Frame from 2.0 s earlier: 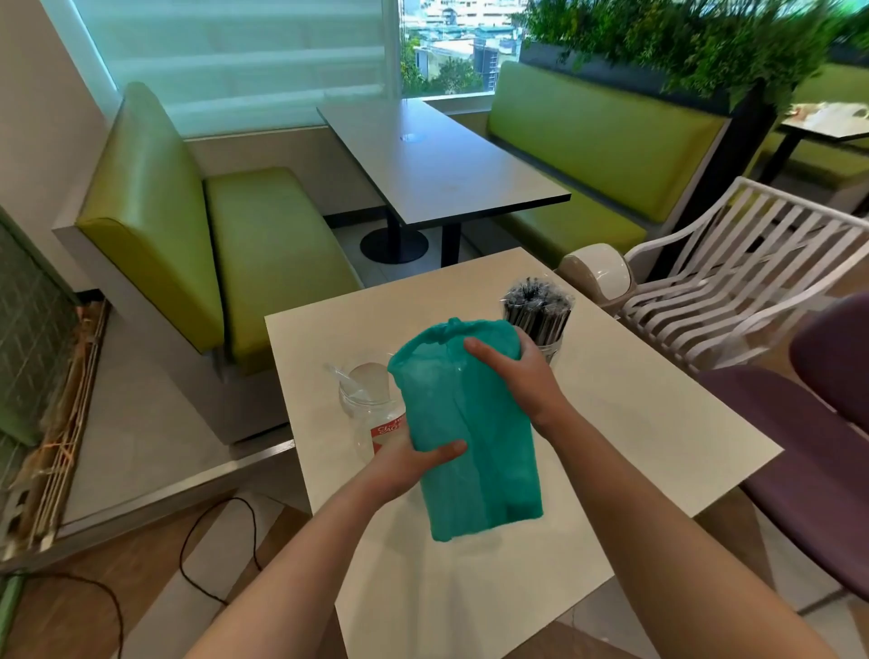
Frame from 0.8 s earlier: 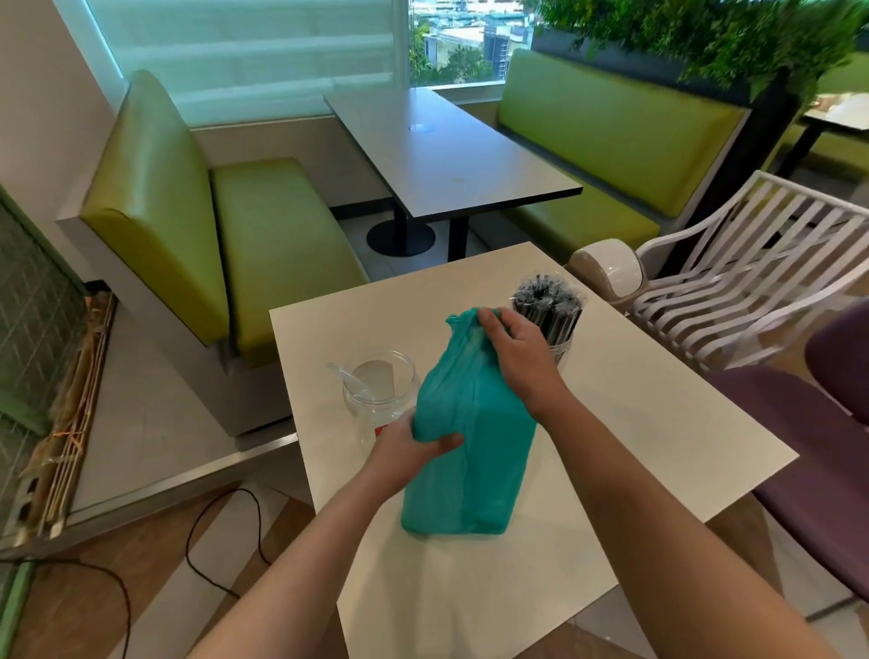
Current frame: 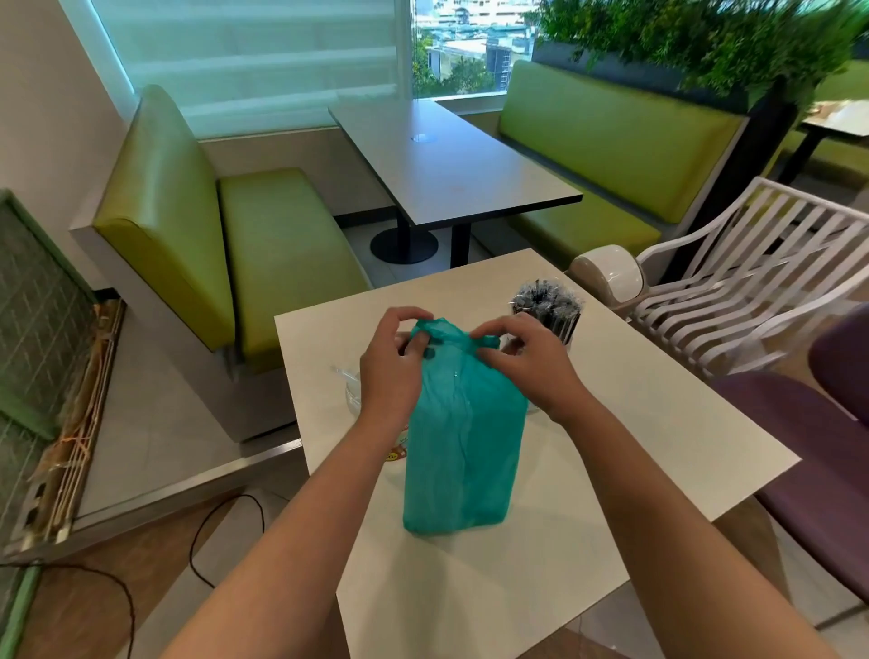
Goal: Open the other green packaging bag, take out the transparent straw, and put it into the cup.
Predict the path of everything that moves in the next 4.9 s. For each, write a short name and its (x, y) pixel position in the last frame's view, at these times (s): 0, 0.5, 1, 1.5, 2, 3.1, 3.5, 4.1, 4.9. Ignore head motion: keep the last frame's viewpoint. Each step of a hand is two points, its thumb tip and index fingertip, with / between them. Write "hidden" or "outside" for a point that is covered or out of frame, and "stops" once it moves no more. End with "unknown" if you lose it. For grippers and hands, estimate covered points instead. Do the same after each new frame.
green plastic packaging bag: (463, 432) (461, 432) (458, 433) (457, 430) (458, 450) (465, 418) (465, 427) (465, 431) (468, 444)
left hand: (423, 331)/(429, 314) (458, 326)/(433, 305) (438, 337)/(449, 319) (439, 380)/(448, 311) (451, 376)/(436, 348) (469, 429)/(429, 342) (457, 446)/(435, 361) (458, 461)/(444, 371) (457, 458)/(453, 372)
right hand: (477, 346)/(471, 335) (504, 321)/(496, 321) (502, 332)/(461, 320) (504, 379)/(476, 363) (504, 390)/(496, 383) (501, 415)/(484, 356) (499, 439)/(485, 371) (504, 444)/(475, 376) (475, 366)/(476, 360)

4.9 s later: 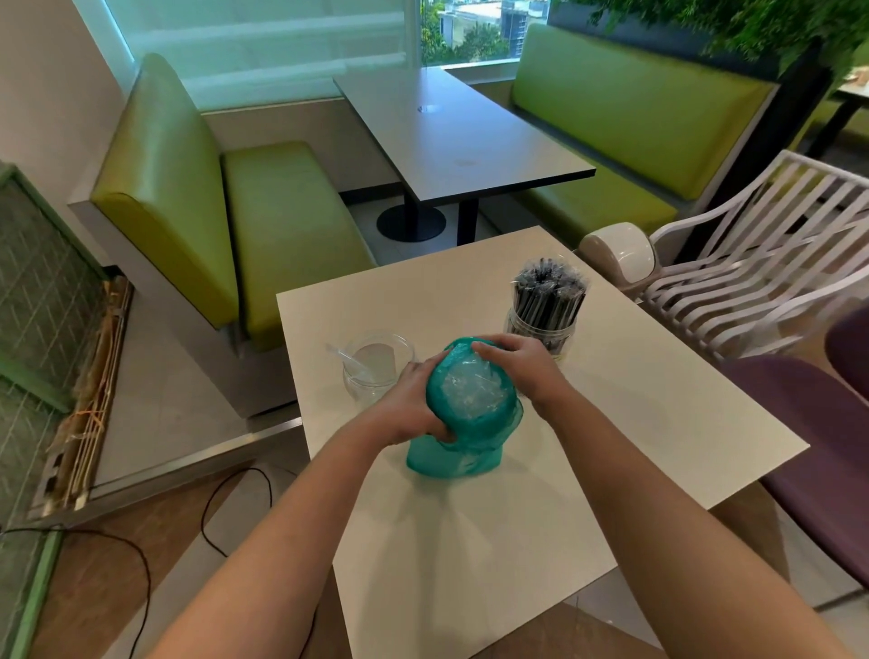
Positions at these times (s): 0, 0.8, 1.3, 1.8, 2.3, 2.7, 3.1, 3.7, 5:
green plastic packaging bag: (464, 425) (460, 426) (460, 430) (442, 441) (414, 458) (379, 471) (365, 479) (331, 478) (306, 451)
bunch of wrapped transparent straws: hidden hidden hidden hidden hidden hidden hidden (360, 384) (345, 300)
left hand: (453, 440)/(452, 352) (457, 443)/(435, 384) (459, 451)/(423, 368) (448, 417)/(409, 373) (419, 428)/(380, 381) (376, 429)/(335, 392) (361, 437)/(316, 397) (331, 421)/(275, 384) (313, 380)/(259, 353)
right hand: (474, 347)/(475, 341) (487, 351)/(479, 355) (494, 393)/(478, 359) (475, 396)/(463, 365) (453, 415)/(435, 393) (385, 412)/(389, 371) (382, 412)/(383, 401) (344, 400)/(348, 387) (322, 272)/(348, 269)

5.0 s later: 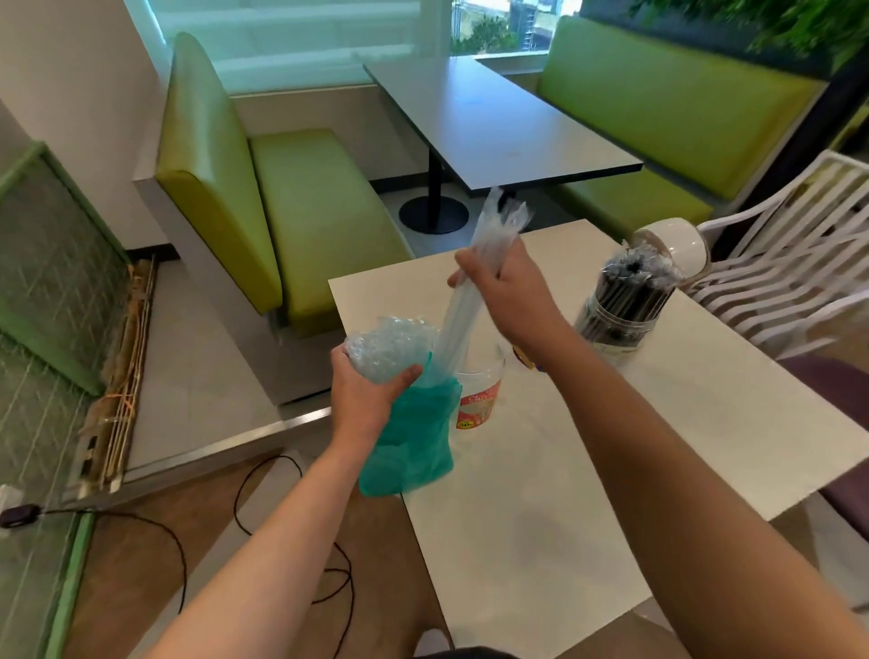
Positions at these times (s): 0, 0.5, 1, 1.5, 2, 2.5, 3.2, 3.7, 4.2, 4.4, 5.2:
bunch of wrapped transparent straws: (472, 281) (473, 312) (449, 349) (460, 332) (458, 335) (454, 324) (454, 324) (454, 324) (454, 324) (454, 324) hidden
bunch of wrapped transparent straws: hidden hidden hidden hidden hidden hidden (436, 365) (451, 334) (493, 247) (489, 288) (475, 327)
right hand: (458, 251)/(472, 249) (456, 275)/(476, 260) (438, 376)/(440, 325) (434, 306)/(462, 297) (446, 316)/(467, 294) (412, 373)/(423, 335) (410, 373)/(424, 358) (436, 332)/(439, 331) (501, 189)/(506, 196) (479, 247)/(493, 244) (478, 325)/(499, 295)

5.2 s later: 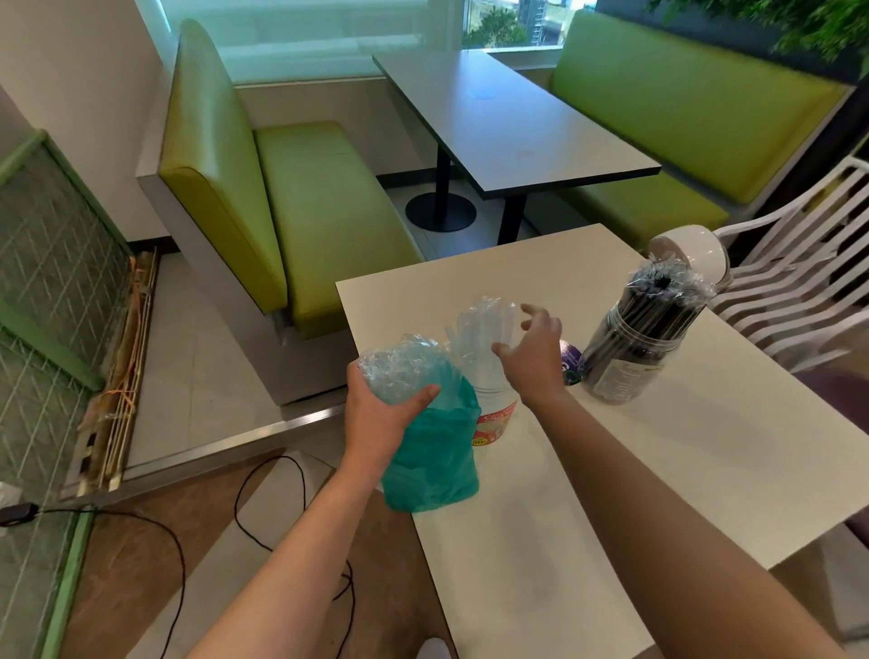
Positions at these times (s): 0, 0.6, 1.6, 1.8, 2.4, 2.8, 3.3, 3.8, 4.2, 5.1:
green plastic packaging bag: (434, 446) (434, 464) (440, 459) (441, 458) (436, 448) stops
bunch of wrapped transparent straws: hidden hidden (481, 351) (495, 327) (527, 276) (527, 283) (487, 339) (479, 354) (480, 354) (484, 349)
right hand: (498, 342)/(520, 310) (438, 400)/(449, 368) (469, 357)/(470, 346) (497, 293)/(496, 288) (555, 226)/(569, 225) (545, 237)/(563, 227) (451, 344)/(472, 322) (459, 316)/(453, 303) (453, 333)/(458, 318) (480, 315)/(476, 305)

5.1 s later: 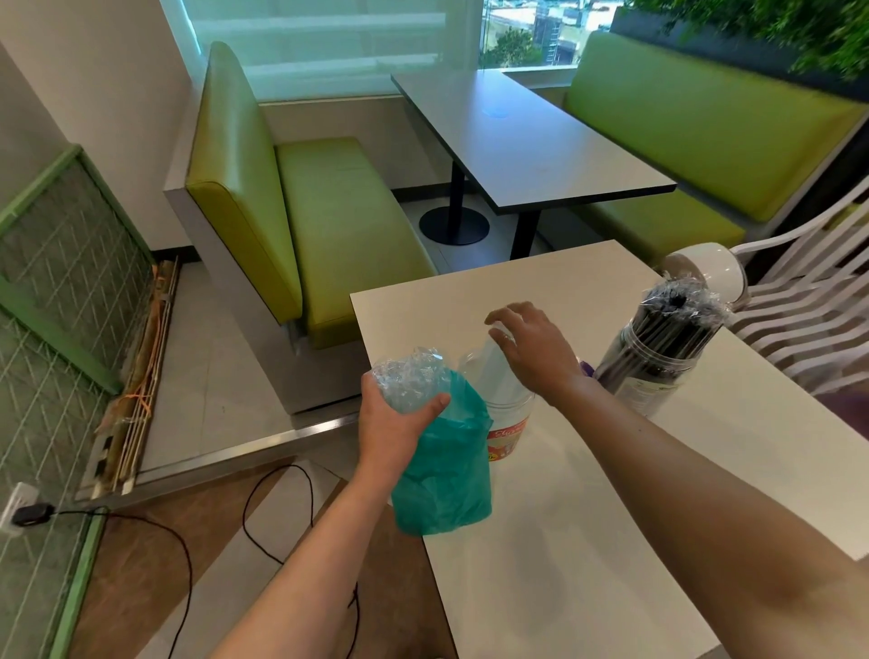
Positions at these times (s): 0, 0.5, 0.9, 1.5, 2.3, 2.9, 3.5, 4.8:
green plastic packaging bag: (445, 462) (449, 461) (446, 476) (447, 485) (453, 472) stops
bunch of wrapped transparent straws: hidden hidden hidden (468, 403) (555, 300) (512, 364) (500, 361) (490, 361)
left hand: (446, 391)/(392, 364) (450, 394)/(396, 364) (455, 404)/(402, 365) (456, 398)/(402, 363) (461, 392)/(405, 360) stops
right hand: (493, 330)/(489, 320) (489, 376)/(489, 360) (453, 423)/(459, 368) (446, 416)/(457, 393) (582, 235)/(568, 248) (522, 347)/(535, 316) (510, 364)/(516, 330) (471, 346)/(484, 312)

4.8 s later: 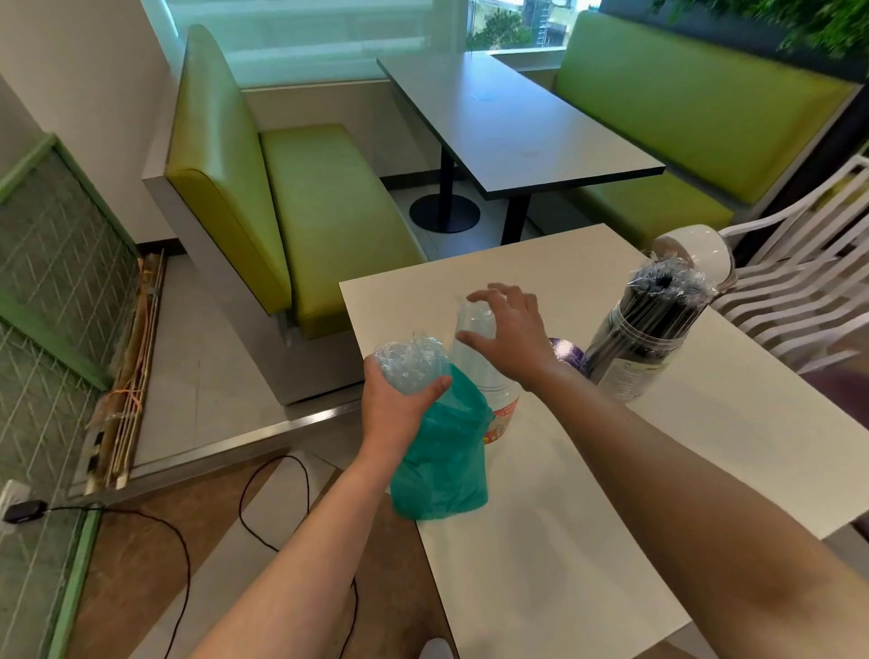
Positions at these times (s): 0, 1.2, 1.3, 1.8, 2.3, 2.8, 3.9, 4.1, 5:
green plastic packaging bag: (443, 451) (440, 466) (440, 466) (446, 459) (447, 458) (447, 456) (447, 468) (447, 469) (452, 463)
bunch of wrapped transparent straws: hidden (461, 382) (465, 381) (506, 326) (528, 311) (513, 346) hidden hidden hidden
bunch of wrapped transparent straws: hidden hidden hidden hidden hidden hidden hidden (466, 376) (515, 329)
left hand: (448, 375)/(395, 347) (451, 379)/(398, 349) (452, 377)/(401, 350) (458, 375)/(406, 349) (457, 376)/(406, 350) (457, 374)/(405, 348) (466, 384)/(419, 353) (466, 386)/(420, 354) (469, 373)/(422, 350)
right hand: (459, 331)/(472, 296) (448, 387)/(453, 383) (450, 382)/(455, 377) (512, 276)/(509, 274) (526, 270)/(537, 265) (497, 340)/(525, 291) (443, 415)/(453, 363) (441, 407)/(452, 373) (520, 282)/(513, 286)

